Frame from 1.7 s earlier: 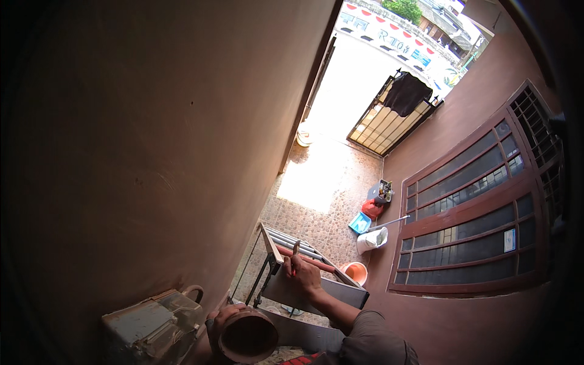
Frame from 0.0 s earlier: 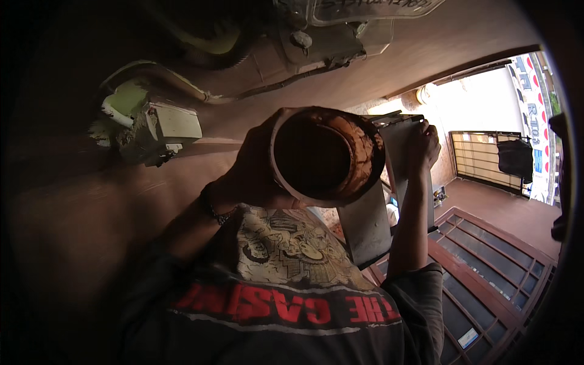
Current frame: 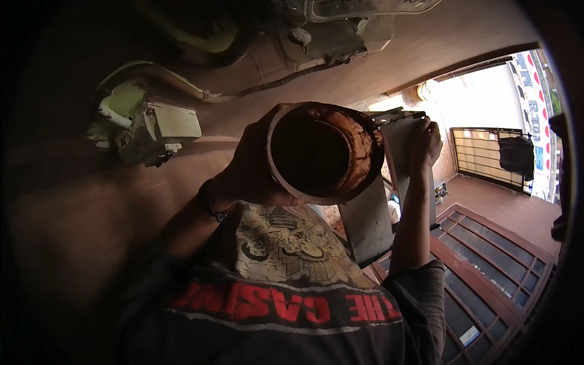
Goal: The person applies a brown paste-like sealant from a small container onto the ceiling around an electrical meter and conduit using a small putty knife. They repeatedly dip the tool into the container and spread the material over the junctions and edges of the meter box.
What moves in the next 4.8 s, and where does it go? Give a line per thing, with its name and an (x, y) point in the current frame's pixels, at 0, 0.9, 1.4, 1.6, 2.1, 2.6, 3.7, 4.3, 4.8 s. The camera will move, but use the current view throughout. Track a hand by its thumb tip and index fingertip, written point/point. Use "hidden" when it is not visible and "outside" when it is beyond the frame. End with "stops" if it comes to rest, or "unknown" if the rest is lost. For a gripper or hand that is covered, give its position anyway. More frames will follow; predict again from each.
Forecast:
cut plastic bottle of brown paint: (324, 152) (339, 175) (317, 158) (325, 159) (311, 173) (328, 178) (315, 159) (262, 161) (180, 213)
small red-handled paintbrush: hidden hidden (493, 128) (473, 197) (352, 199) (377, 212) (340, 193) (364, 125) (288, 115)
left hand: (312, 206)/(316, 114) (322, 225)/(327, 137) (308, 215)/(307, 123) (315, 206)/(313, 125) (315, 206)/(303, 135) (319, 212)/(317, 143) (309, 197)/(305, 135) (267, 209)/(259, 132) (193, 176)/(205, 159)
right hand: (428, 118)/(423, 126) (428, 113)/(427, 120) (505, 152)/(498, 136) (532, 236)/(510, 196) (331, 203)/(342, 184) (362, 226)/(380, 219) (345, 193)/(351, 183) (397, 130)/(385, 129) (294, 120)/(293, 112)

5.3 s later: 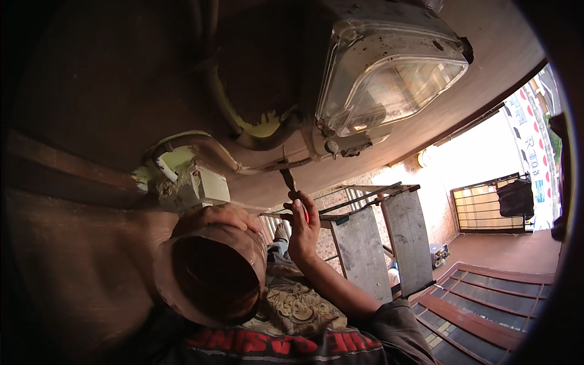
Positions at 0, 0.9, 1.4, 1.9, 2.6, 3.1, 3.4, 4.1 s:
cut plastic bottle of brown paint: (214, 272) (209, 270) (196, 256) (178, 240) (184, 244) (184, 250) (186, 250) (188, 258)
small red-handled paintbrush: (294, 192) (301, 164) (304, 169) (302, 171) (291, 162) (286, 157) (286, 158) (292, 156)
left hand: (223, 252)/(243, 231) (231, 261)/(244, 232) (216, 280)/(229, 209) (199, 286)/(198, 190) (206, 293)/(207, 195) (209, 297)/(209, 205) (209, 298)/(213, 206) (217, 298)/(224, 214)
right hand: (298, 202)/(297, 192) (304, 163)/(307, 162) (301, 173)/(304, 164) (320, 198)/(312, 178) (300, 175)/(293, 171) (291, 162)/(283, 167) (291, 164)/(284, 168) (297, 169)/(290, 173)

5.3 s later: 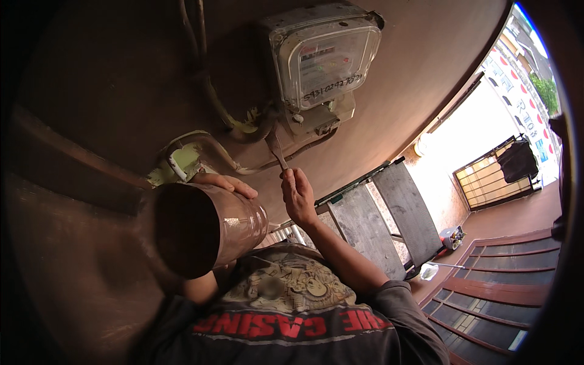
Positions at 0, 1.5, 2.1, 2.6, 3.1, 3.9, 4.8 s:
cut plastic bottle of brown paint: (206, 228) (174, 219) (174, 219) (165, 220) (168, 218) (176, 216) (164, 220)
small red-handled paintbrush: (280, 158) (237, 111) hidden hidden hidden hidden hidden
left hand: (222, 272)/(228, 187) (121, 217)/(162, 189) (117, 221)/(152, 188) (132, 226)/(178, 186) (118, 222)/(162, 188) (120, 225)/(156, 186) (126, 228)/(166, 178)
right hand: (289, 169)/(283, 178) (241, 93)/(231, 94) (250, 97)/(251, 91) (251, 95)/(249, 87) (243, 87)/(234, 86) (246, 84)/(231, 85) (247, 117)/(243, 113)

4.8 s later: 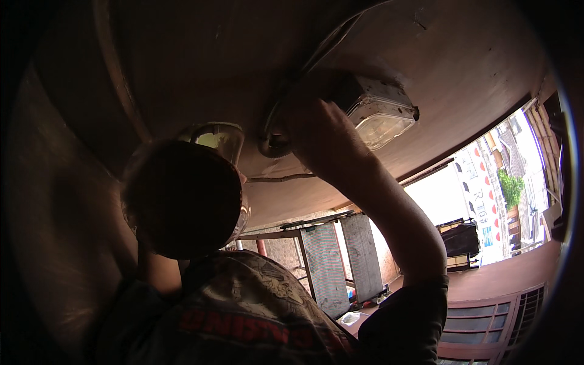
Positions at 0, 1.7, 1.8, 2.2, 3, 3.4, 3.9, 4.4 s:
cut plastic bottle of brown paint: (185, 198) (211, 189) (216, 191) (197, 158) (182, 160) (184, 165) (195, 172) (198, 175)
small red-handled paintbrush: hidden hidden hidden hidden hidden hidden (323, 152) (295, 144)
left hand: (133, 190)/(202, 156) (184, 216)/(230, 146) (196, 228)/(232, 147) (191, 204)/(211, 109) (181, 203)/(192, 107) (183, 213)/(194, 116) (197, 224)/(208, 130) (202, 227)/(209, 135)
right hand: (287, 135)/(286, 130) (268, 121)/(261, 104) (266, 116)/(257, 96) (247, 94)/(244, 77) (261, 108)/(262, 90) (306, 104)/(300, 102) (320, 149)/(320, 142) (297, 151)/(294, 142)

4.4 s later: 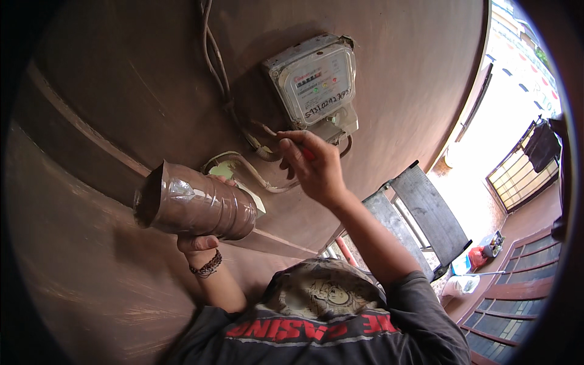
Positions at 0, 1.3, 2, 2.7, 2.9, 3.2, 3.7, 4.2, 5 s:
cut plastic bottle of brown paint: (196, 203) (199, 203) (197, 207) (198, 207) (200, 208) (196, 209) (204, 210) (248, 227) (284, 212)
small red-handled paintbrush: (278, 138) (284, 117) hidden hidden hidden hidden hidden hidden (282, 136)
left hand: (213, 242)/(196, 170) (215, 246)/(198, 171) (212, 247)/(196, 174) (214, 249)/(202, 176) (207, 245)/(201, 177) (208, 246)/(196, 180) (222, 246)/(209, 183) (277, 262)/(259, 201) (301, 245)/(278, 187)
right hand: (281, 142)/(279, 137) (285, 126)/(280, 115) (281, 146)/(282, 142) (267, 136)/(271, 136) (260, 133)/(263, 133) (262, 129)/(261, 130) (273, 131)/(269, 136) (272, 145)/(275, 147) (296, 124)/(297, 123)

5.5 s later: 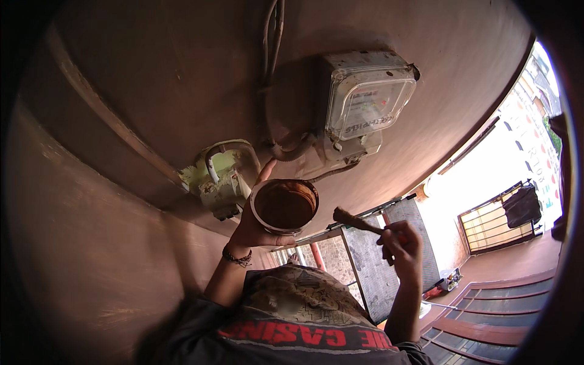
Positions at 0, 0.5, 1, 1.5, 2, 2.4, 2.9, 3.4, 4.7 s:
cut plastic bottle of brown paint: (284, 206) (272, 202) (273, 212) (266, 208) (261, 218) (252, 224) (250, 226) stops
small red-handled paintbrush: (367, 227) (347, 222) (341, 222) (326, 209) (306, 190) (297, 185) (295, 187) (292, 191) (282, 186)
left hand: (294, 245)/(276, 165) (293, 239)/(279, 170) (298, 243)/(266, 164) (289, 240)/(267, 165) (283, 253)/(273, 182) (269, 261)/(272, 190) (268, 265)/(271, 193) (266, 265)/(269, 197) (273, 264)/(271, 197)
right hand: (387, 230)/(387, 231) (361, 229)/(361, 224) (352, 228)/(352, 224) (338, 220)/(334, 212) (311, 193)/(304, 186) (299, 190)/(292, 185) (298, 191)/(295, 194) (293, 193)/(289, 192) (280, 186)/(274, 193)

